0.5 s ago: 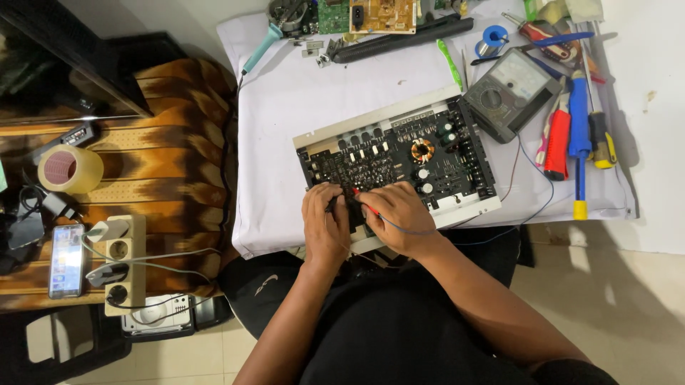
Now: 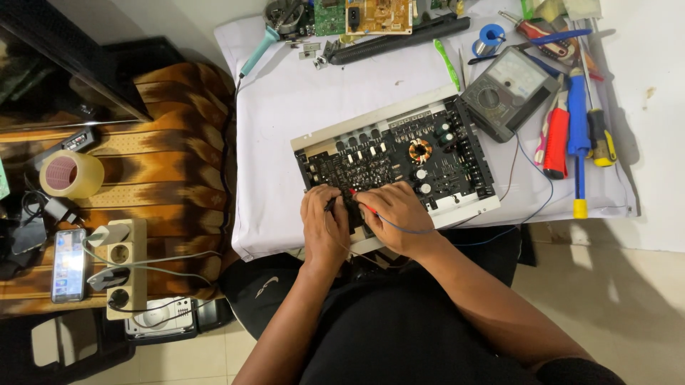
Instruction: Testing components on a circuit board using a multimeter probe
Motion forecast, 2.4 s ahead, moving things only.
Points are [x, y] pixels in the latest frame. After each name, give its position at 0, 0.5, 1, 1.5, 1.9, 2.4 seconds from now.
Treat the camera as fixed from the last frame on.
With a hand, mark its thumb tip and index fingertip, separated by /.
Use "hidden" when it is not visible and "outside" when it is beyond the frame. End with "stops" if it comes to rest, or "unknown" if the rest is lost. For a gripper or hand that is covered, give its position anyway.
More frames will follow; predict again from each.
black multimeter probe: [331, 204] [331, 204] [334, 203] [335, 203] [356, 225] [363, 207]
left hand: [340, 197]/[337, 195] [339, 196]/[338, 196] [342, 197]/[340, 193] [344, 197]/[342, 192] [358, 216]/[355, 205] [15, 246]/[2, 230]

